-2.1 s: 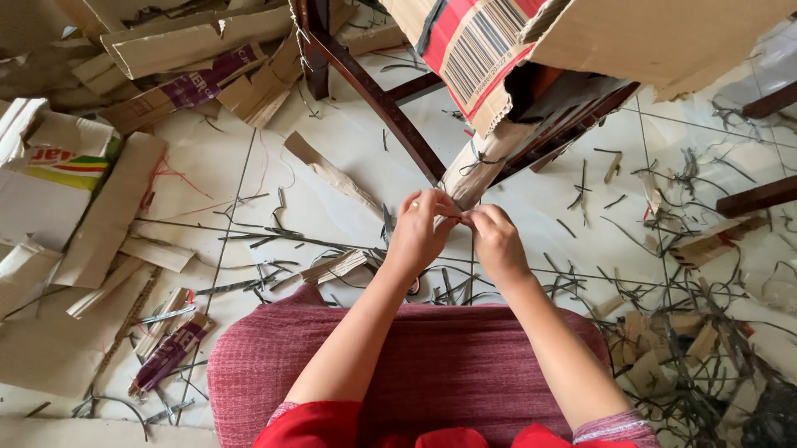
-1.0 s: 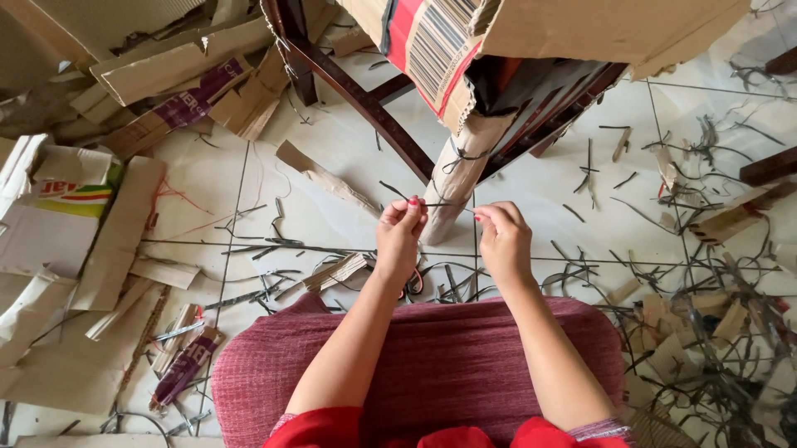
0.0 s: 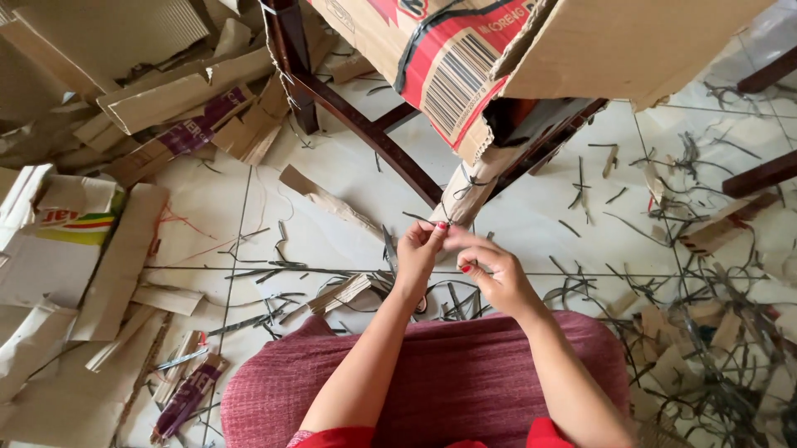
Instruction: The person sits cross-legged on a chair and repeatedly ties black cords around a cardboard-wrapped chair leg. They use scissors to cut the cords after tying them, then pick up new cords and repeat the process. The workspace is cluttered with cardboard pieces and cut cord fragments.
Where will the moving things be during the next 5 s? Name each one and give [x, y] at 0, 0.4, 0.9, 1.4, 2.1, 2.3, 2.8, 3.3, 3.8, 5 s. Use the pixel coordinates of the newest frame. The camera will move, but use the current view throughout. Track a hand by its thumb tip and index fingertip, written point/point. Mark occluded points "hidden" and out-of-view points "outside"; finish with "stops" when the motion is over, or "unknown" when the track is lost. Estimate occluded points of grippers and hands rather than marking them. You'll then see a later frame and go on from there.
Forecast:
black cord: [446, 224] [450, 222] [454, 219] [467, 232] [458, 220] [457, 217] [454, 222] [450, 223] [453, 220] [456, 218]
black-handled scissors: [420, 301] [420, 301] [420, 301] [420, 301] [420, 301] [420, 301] [420, 301] [420, 301] [420, 301] [447, 293]
left hand: [445, 222]/[442, 229] [435, 219]/[435, 223] [430, 213]/[430, 221] [463, 226]/[460, 220] [453, 222]/[453, 218] [449, 220]/[447, 207] [450, 231]/[431, 217] [444, 226]/[420, 219] [426, 217]/[408, 221] [441, 259]/[432, 244]
right hand: [454, 263]/[453, 270] [483, 249]/[482, 259] [474, 247]/[471, 252] [470, 262]/[467, 265] [465, 224]/[458, 229] [467, 226]/[460, 229] [459, 226]/[457, 228] [457, 231]/[457, 231] [482, 225]/[481, 223] [414, 301]/[418, 292]

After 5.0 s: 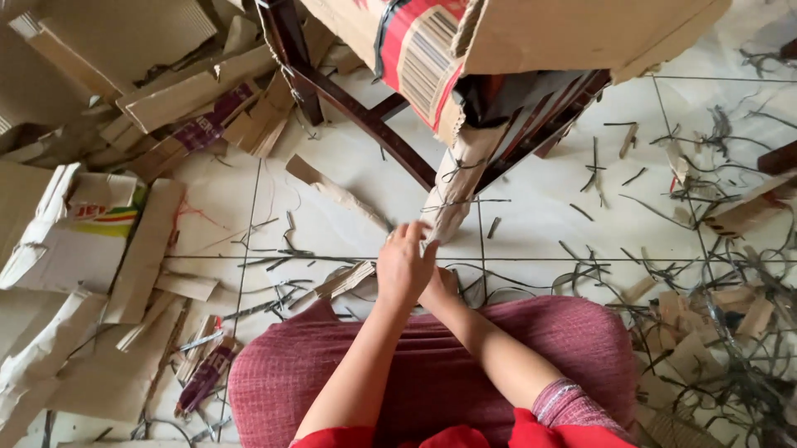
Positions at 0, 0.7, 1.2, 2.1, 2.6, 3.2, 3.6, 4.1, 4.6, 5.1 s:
black cord: [453, 203] [438, 203] [436, 202] [447, 199] stops
black cord: hidden hidden hidden hidden hidden [461, 258] [429, 248] [417, 259] [460, 241] [426, 240]
black-handled scissors: [450, 279] [456, 266] [451, 245] [429, 272] [444, 282] stops
left hand: [439, 245]/[429, 229] [418, 211]/[417, 206] [411, 208]/[409, 207] [430, 289]/[411, 283] [450, 333]/[430, 333] [465, 343]/[434, 347] [458, 336]/[433, 338] [420, 270]/[420, 247] [451, 265]/[451, 236] [422, 232]/[421, 232]
right hand: [420, 287]/[425, 279] [480, 289]/[452, 286] [469, 248]/[446, 271] [452, 294]/[458, 283] [470, 292]/[468, 296] [478, 267]/[473, 262] [432, 264]/[444, 263] [428, 252]/[426, 254] [458, 234]/[462, 241] [435, 244]/[430, 247]

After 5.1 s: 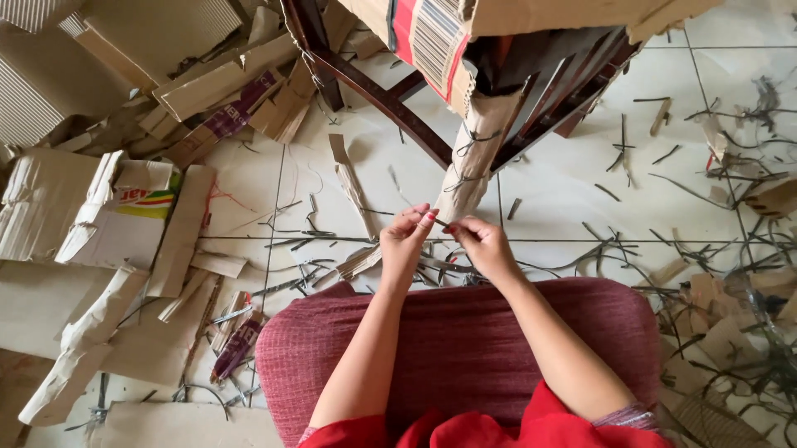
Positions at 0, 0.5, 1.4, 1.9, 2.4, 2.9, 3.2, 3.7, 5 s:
black cord: [438, 221] [461, 224] [504, 202] [505, 199] [496, 192] [434, 197] [438, 200] [424, 193] [461, 212]
left hand: [434, 213]/[433, 214] [443, 224]/[439, 223] [425, 227]/[424, 213] [430, 230]/[429, 216] [414, 215]/[412, 199] [426, 211]/[420, 193] [427, 211]/[425, 209] [392, 200]/[393, 201] [462, 218]/[469, 213]
right hand: [447, 225]/[442, 228] [483, 231]/[480, 227] [522, 212]/[520, 223] [522, 207]/[520, 214] [502, 197]/[502, 208] [479, 224]/[484, 211] [490, 224]/[496, 224] [483, 207]/[482, 204] [465, 219]/[465, 213]

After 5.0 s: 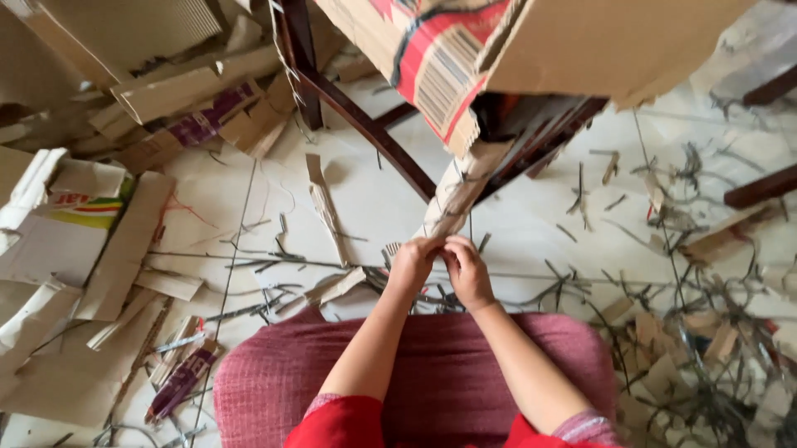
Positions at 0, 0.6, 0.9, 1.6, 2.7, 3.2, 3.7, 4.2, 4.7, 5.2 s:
left hand: [439, 250]/[447, 245] [430, 245]/[434, 239] [432, 241]/[433, 236] [436, 255]/[436, 243] [428, 248]/[429, 250] [420, 239]/[427, 249] [424, 236]/[432, 243] [423, 242]/[426, 243] [419, 233]/[429, 238] [431, 245]/[430, 244]
right hand: [444, 251]/[445, 245] [438, 248]/[437, 253] [438, 247]/[432, 249] [439, 249]/[434, 249] [437, 253]/[438, 253] [455, 245]/[455, 248] [440, 256]/[436, 257] [449, 255]/[445, 257] [430, 259]/[433, 254] [433, 245]/[431, 243]

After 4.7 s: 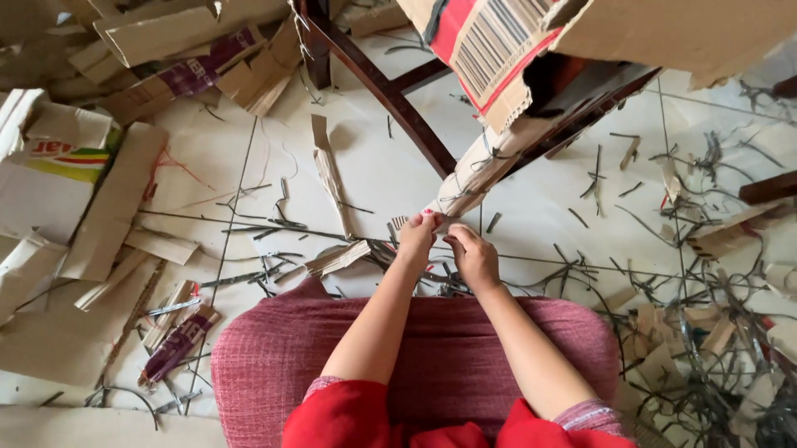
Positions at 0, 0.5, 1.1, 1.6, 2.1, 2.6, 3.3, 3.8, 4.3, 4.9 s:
left hand: [430, 209]/[440, 215] [444, 224]/[443, 223] [444, 222]/[449, 221] [442, 222]/[443, 222] [443, 225]/[443, 223] [443, 225]/[444, 225] [445, 228]/[444, 226] [445, 229]/[442, 229] [446, 228]/[444, 225] [444, 230]/[444, 233]
right hand: [442, 238]/[446, 233] [447, 224]/[445, 222] [455, 225]/[452, 221] [450, 230]/[450, 225] [448, 227]/[446, 226] [451, 226]/[447, 226] [449, 224]/[455, 224] [453, 230]/[446, 224] stops

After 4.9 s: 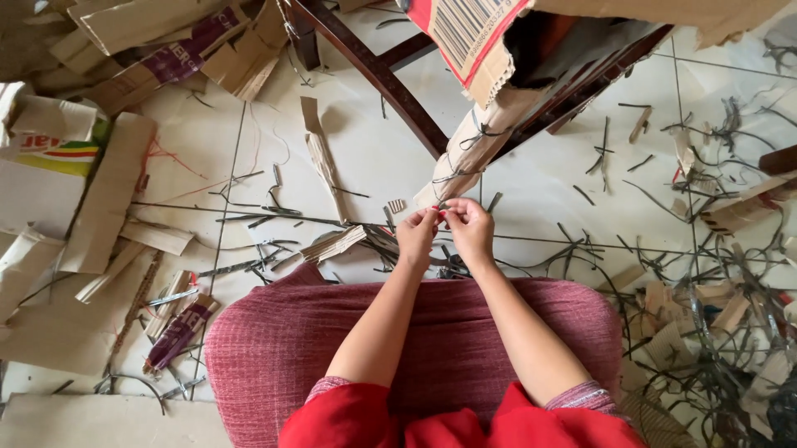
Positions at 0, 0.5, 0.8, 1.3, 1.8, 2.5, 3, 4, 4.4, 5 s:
black-handled scissors: [446, 264] [446, 264] [420, 255] [426, 257] [448, 260] [497, 248] [500, 243] [496, 244] [492, 243] [476, 234]
left hand: [438, 210]/[439, 213] [422, 207]/[426, 210] [380, 242]/[373, 231] [398, 231]/[390, 215] [416, 255]/[420, 242] [435, 199]/[432, 203] [434, 199]/[430, 206] [436, 200]/[429, 211] [436, 201]/[427, 210] [430, 207]/[420, 203]
right hand: [447, 212]/[448, 203] [450, 213]/[466, 214] [433, 257]/[440, 245] [435, 265]/[436, 260] [475, 269]/[472, 265] [498, 267]/[511, 258] [507, 266]/[515, 265] [502, 268]/[511, 264] [501, 268]/[510, 263] [476, 250]/[485, 244]

